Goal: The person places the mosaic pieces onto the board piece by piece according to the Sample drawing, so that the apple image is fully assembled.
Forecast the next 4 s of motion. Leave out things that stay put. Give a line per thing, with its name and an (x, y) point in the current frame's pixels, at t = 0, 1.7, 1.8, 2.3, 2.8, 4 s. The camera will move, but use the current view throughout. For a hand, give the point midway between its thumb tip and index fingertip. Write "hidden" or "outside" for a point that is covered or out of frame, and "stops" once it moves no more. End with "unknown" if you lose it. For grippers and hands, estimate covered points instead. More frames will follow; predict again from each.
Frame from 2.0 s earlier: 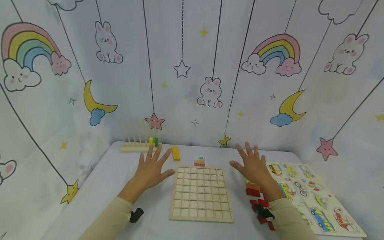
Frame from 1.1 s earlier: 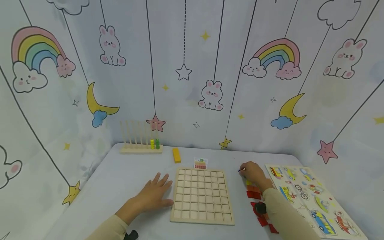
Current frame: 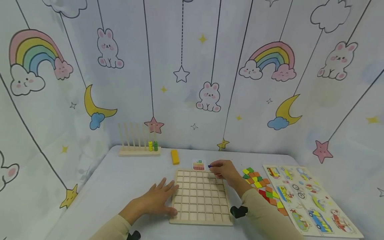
dark blue mosaic piece: (209, 166) (193, 179) stops
dark green rounded mosaic piece: (246, 177) (246, 177) (246, 177) (244, 176) (235, 160) (202, 169)
right hand: (212, 168) (248, 169) (248, 173) (246, 176) (236, 160) (203, 171)

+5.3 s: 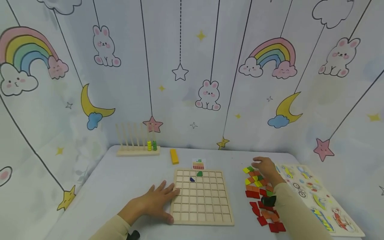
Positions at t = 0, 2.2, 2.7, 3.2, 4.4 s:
dark green rounded mosaic piece: (260, 178) hidden (261, 179) (261, 177) (209, 178)
right hand: (251, 163) (230, 167) (263, 178) (264, 172) (212, 175)

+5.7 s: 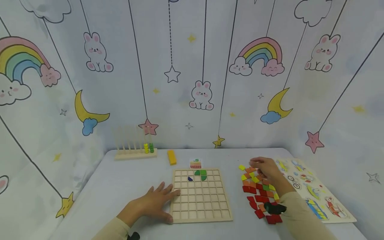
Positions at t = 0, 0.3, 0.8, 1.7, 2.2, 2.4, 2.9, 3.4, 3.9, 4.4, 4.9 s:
light green square mosaic piece: (266, 188) (266, 188) (264, 187) (232, 160) (203, 173) (198, 177) stops
right hand: (250, 165) (270, 185) (266, 188) (234, 160) (204, 174) (199, 178) (198, 179) (211, 169) (261, 161) (255, 175) (258, 167)

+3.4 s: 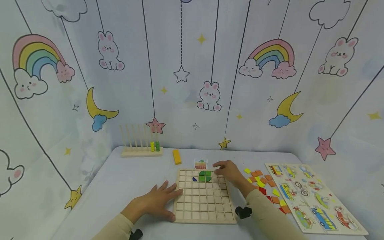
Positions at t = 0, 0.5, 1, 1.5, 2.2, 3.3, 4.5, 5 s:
yellow square mosaic piece: (257, 179) (257, 179) (257, 178) (259, 172) (235, 159) (187, 178) (182, 184) (182, 184)
right hand: (216, 170) (267, 165) (261, 179) (264, 171) (239, 158) (188, 175) (216, 161) (255, 169)

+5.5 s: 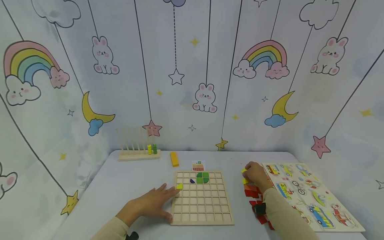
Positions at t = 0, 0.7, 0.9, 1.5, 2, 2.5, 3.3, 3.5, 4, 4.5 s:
yellow square mosaic piece: (244, 171) (238, 161) (232, 158) (203, 169) (186, 185) stops
yellow square mosaic piece: (245, 181) (245, 181) (245, 181) (245, 181) (245, 181) (245, 181) (245, 181) (245, 181) (243, 179) (245, 167)
right hand: (247, 173) (241, 160) (235, 159) (203, 170) (187, 188) (186, 188) (258, 173) (251, 178) (247, 179) (248, 166)

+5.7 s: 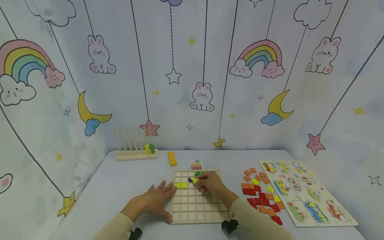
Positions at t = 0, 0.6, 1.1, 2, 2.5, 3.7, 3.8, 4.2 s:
yellow square mosaic piece: (271, 189) (271, 189) (270, 189) (270, 189) (265, 170) (220, 164) (214, 167) (199, 183)
right hand: (198, 181) (193, 188) (231, 163) (271, 190) (268, 170) (222, 165) (216, 168) (200, 185)

